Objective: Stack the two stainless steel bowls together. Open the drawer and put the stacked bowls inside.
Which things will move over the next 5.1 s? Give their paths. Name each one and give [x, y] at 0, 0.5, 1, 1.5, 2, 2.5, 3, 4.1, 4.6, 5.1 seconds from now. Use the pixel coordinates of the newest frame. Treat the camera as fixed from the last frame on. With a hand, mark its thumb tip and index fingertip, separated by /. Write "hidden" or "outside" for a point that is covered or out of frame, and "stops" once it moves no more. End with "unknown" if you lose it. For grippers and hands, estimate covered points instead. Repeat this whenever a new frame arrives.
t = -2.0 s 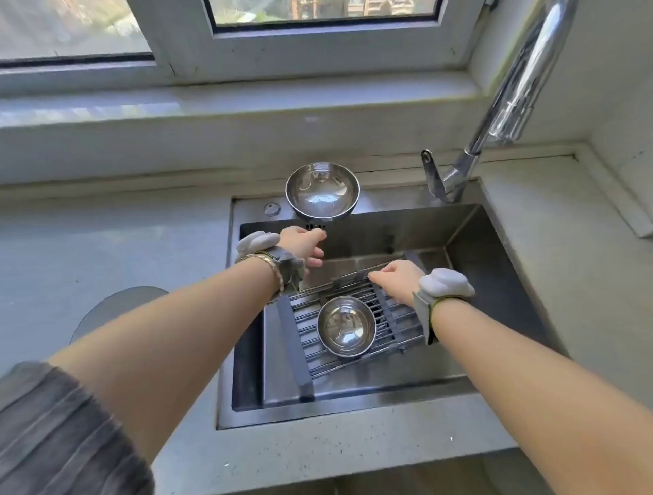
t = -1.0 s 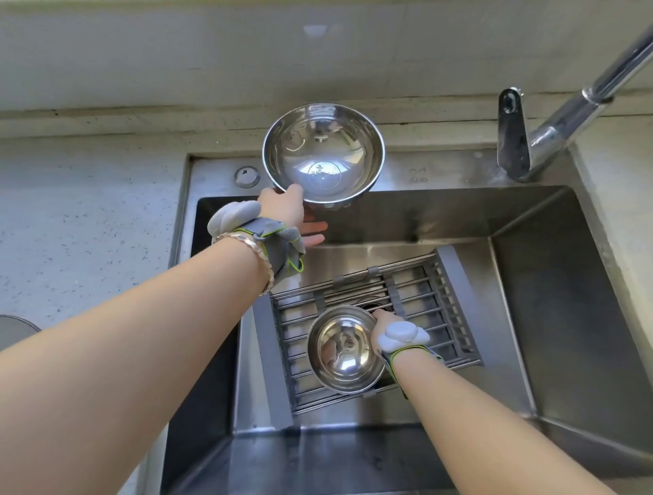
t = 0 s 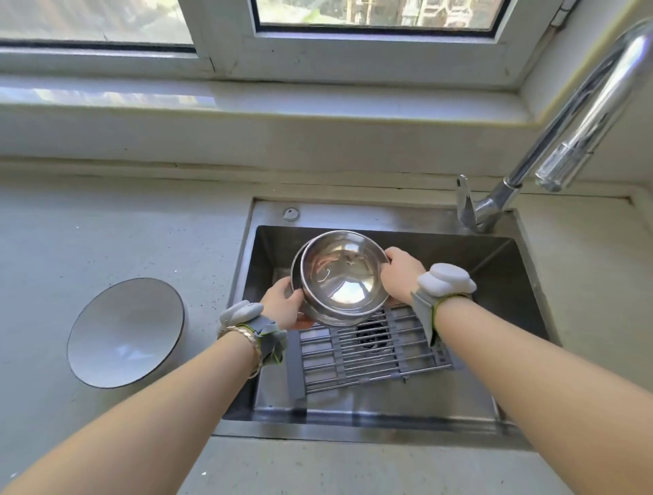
larger stainless steel bowl: [335, 283] [331, 280] [266, 273] [109, 301] [110, 332] [115, 330] [110, 336] outside outside outside
smaller stainless steel bowl: [345, 272] [339, 279] [272, 266] [119, 292] [113, 326] [118, 325] [112, 332] outside outside outside
white ceramic bowl with dark rim: [127, 333] [127, 333] [127, 333] [127, 333] [127, 333] [153, 327] [150, 332] outside outside outside
left hand: [304, 295]/[304, 288] [298, 288]/[303, 288] [218, 253]/[239, 290] [75, 290]/[91, 323] [85, 324]/[85, 338] [85, 316]/[96, 326] [80, 317]/[90, 329] outside outside outside
right hand: [385, 266]/[377, 267] [376, 268]/[372, 255] [320, 253]/[307, 239] [181, 288]/[188, 278] [174, 313]/[186, 318] [158, 338]/[186, 318] [164, 349]/[172, 323] outside outside outside

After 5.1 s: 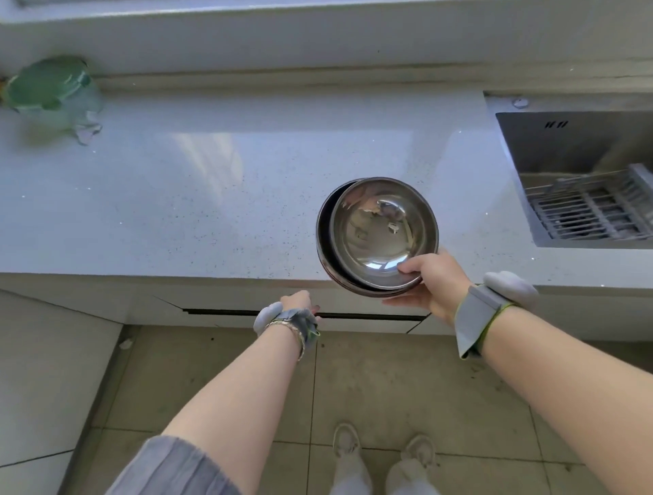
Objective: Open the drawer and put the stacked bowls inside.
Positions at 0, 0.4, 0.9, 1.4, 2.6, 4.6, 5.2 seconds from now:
larger stainless steel bowl: [375, 237] [360, 236] [364, 244] [364, 240] [372, 292] [387, 364] [386, 363]
smaller stainless steel bowl: [384, 233] [368, 232] [371, 240] [370, 237] [379, 289] [388, 361] [387, 362]
white ceramic bowl with dark rim: [373, 241] [358, 239] [362, 247] [362, 243] [371, 296] [387, 366] [386, 365]
pull-out drawer with wire rack: [296, 298] [296, 297] [295, 298] [295, 298] hidden [283, 379] [283, 379]
left hand: [303, 305]/[315, 303] [304, 292]/[305, 289] unknown
right hand: [401, 272]/[398, 253] [384, 270]/[381, 254] [388, 276]/[385, 256] [387, 272]/[384, 251] [402, 318]/[395, 299] [401, 366]/[417, 359] [399, 369]/[408, 378]

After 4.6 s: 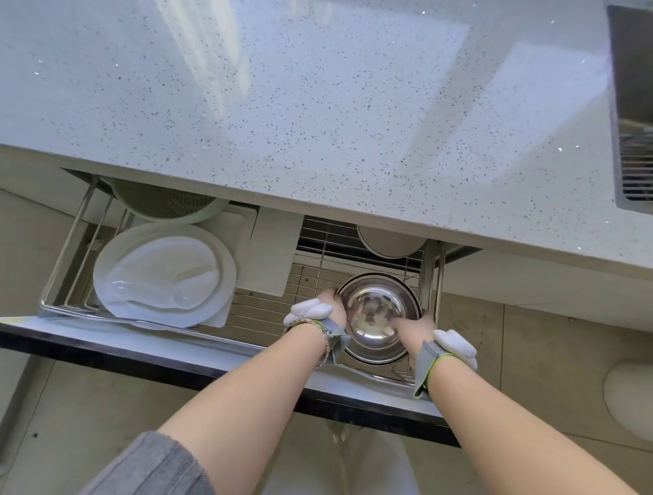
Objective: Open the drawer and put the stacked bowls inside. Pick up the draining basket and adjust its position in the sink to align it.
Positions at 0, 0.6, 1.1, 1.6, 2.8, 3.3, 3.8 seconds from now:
pull-out drawer with wire rack: [250, 316] [250, 316] [247, 316] [246, 311] [256, 214] [263, 215] [299, 222]
left hand: [333, 304]/[336, 300] [340, 298]/[325, 284] [241, 361]/[200, 354] [245, 368]/[237, 357] [280, 228]/[251, 229] [281, 228]/[258, 219] [330, 242]/[344, 262]
right hand: [391, 322]/[410, 316] [389, 326]/[397, 337] [340, 422]/[348, 378] [370, 400]/[347, 372] [381, 272]/[396, 258] [384, 259]/[393, 252] [405, 251]/[391, 253]

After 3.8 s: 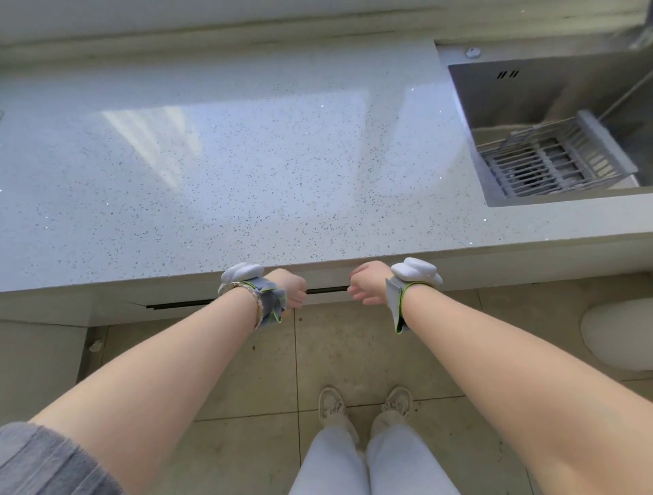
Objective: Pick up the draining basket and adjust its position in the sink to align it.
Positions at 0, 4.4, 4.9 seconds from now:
gray and steel draining basket: [556, 158] [582, 104] [532, 122]
left hand: [297, 291]/[311, 302] [522, 112]/[521, 117] unknown
right hand: [353, 281]/[344, 285] [638, 84]/[640, 76] [583, 87]/[579, 69]

